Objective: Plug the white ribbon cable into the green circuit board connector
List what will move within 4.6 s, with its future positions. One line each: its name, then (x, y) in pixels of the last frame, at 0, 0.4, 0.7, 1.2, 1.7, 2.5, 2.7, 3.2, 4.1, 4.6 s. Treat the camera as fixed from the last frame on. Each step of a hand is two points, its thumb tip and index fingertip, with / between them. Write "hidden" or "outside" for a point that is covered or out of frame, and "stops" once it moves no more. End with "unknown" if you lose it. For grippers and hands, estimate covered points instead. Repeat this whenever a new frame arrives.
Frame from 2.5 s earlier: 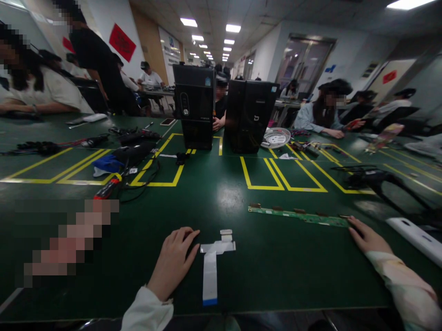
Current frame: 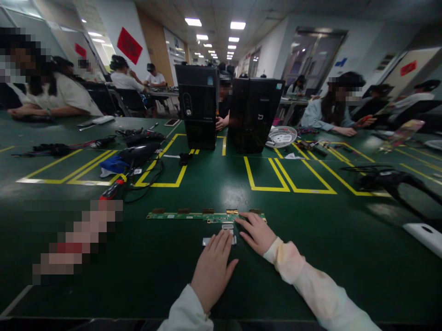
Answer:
white ribbon cable: (216, 241) (215, 239) (216, 239) (228, 232) (230, 232) (231, 232) (232, 233) (212, 248) (235, 246) (294, 239)
long green circuit board: (206, 216) (206, 216) (205, 217) (205, 216) (205, 214) (206, 214) (206, 214) (207, 214) (243, 215) (319, 234)
left hand: (235, 258)/(234, 236) (233, 255)/(234, 234) (234, 256)/(234, 233) (234, 257)/(234, 231) (235, 260)/(233, 230) (238, 254)/(234, 229) (235, 248)/(234, 229) (206, 258)/(209, 239) (193, 259)/(197, 240) unknown
right hand: (242, 232)/(235, 220) (242, 232)/(234, 220) (242, 232)/(234, 220) (242, 233)/(234, 222) (242, 233)/(234, 221) (242, 233)/(234, 222) (243, 233)/(234, 222) (242, 233)/(232, 224) (259, 260)/(252, 235) (316, 268)/(318, 250)

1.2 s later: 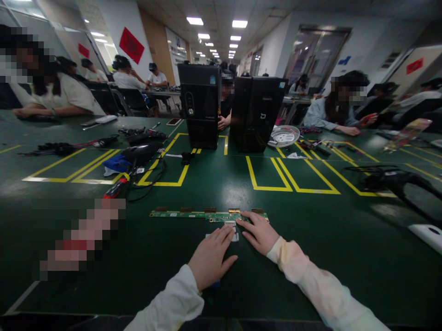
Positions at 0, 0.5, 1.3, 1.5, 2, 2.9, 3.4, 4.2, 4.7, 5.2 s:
white ribbon cable: (231, 232) (233, 231) (233, 232) (234, 233) (215, 247) (237, 245) (297, 239) (355, 225) (355, 223) (355, 236)
long green circuit board: (208, 215) (207, 213) (208, 213) (208, 213) (210, 213) (245, 215) (323, 236) (389, 237) stops
left hand: (237, 257)/(237, 231) (237, 259)/(236, 229) (240, 253)/(237, 229) (237, 247)/(237, 228) (209, 257)/(211, 238) (196, 258)/(200, 239) unknown
right hand: (244, 232)/(236, 221) (244, 232)/(236, 220) (245, 233)/(237, 221) (245, 233)/(237, 221) (244, 233)/(234, 223) (262, 259)/(255, 235) (319, 268)/(321, 250) (371, 243)/(379, 244) (370, 239)/(378, 240) (371, 241)/(378, 245)

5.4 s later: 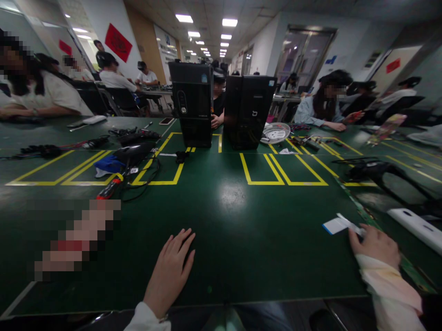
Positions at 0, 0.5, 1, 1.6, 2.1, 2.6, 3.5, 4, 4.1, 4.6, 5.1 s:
white ribbon cable: (340, 222) (321, 229) (239, 242) (209, 254) (207, 256) (220, 252) stops
long green circuit board: (367, 218) (367, 218) (367, 218) (367, 218) (367, 218) (367, 218) (358, 218) (319, 216) (312, 216) (278, 215) (227, 213)
right hand: (353, 228)/(362, 228) (327, 233)/(324, 225) (251, 247)/(242, 233) (220, 265)/(210, 247) (227, 261)/(217, 244) (288, 243)/(279, 227) (360, 240)/(376, 236) unknown

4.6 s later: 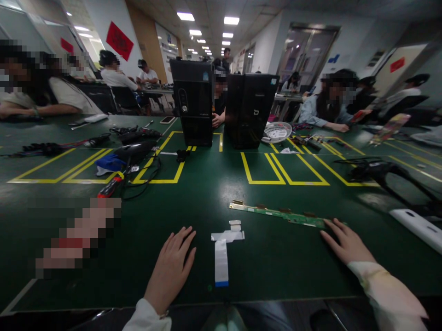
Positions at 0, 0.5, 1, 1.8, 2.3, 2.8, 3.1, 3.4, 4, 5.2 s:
white ribbon cable: (221, 251) (221, 251) (221, 251) (221, 251) (221, 251) (221, 251) (221, 251) (221, 251) (232, 231) (227, 229)
long green circuit board: (279, 214) (227, 212) (219, 215) (223, 214) (213, 214) (209, 215) stops
left hand: (195, 250)/(196, 232) (194, 250)/(196, 233) (195, 250)/(196, 232) (194, 249)/(197, 232) (195, 249)/(198, 232) (195, 248)/(197, 231) (194, 249)/(197, 231) (207, 256)/(213, 238) (238, 256)/(239, 235) (232, 253)/(234, 232)
right hand: (321, 232)/(324, 221) (266, 219)/(268, 206) (261, 223)/(262, 209) (258, 221)/(250, 212) (242, 227)/(233, 212) (250, 221)/(241, 209) (255, 224)/(247, 215) (252, 226)/(244, 215) (247, 229)/(236, 217) (242, 231)/(233, 219)

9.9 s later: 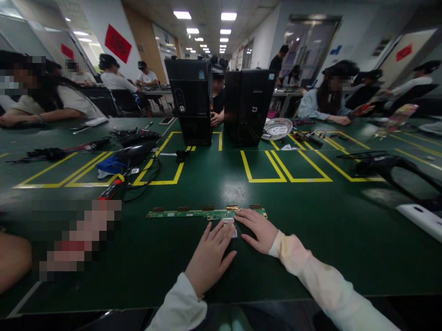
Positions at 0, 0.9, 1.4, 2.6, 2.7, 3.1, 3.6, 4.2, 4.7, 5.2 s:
white ribbon cable: (231, 228) (213, 248) (213, 248) (232, 236) (243, 228) (296, 203) (322, 192) (326, 189) (328, 190) hidden
long green circuit board: (207, 213) (206, 213) (208, 213) (240, 207) (254, 203) (314, 200) (341, 193) (344, 189) stops
left hand: (234, 251)/(237, 228) (196, 252)/(198, 232) (194, 258)/(196, 236) (196, 245)/(199, 228) stops
right hand: (244, 236)/(234, 218) (242, 232)/(234, 218) (241, 232)/(234, 218) (256, 247)/(249, 224) (266, 242)/(262, 221) (310, 222)/(315, 213) (337, 204)/(342, 202) (336, 197)/(344, 197) (339, 197)/(346, 198) unknown

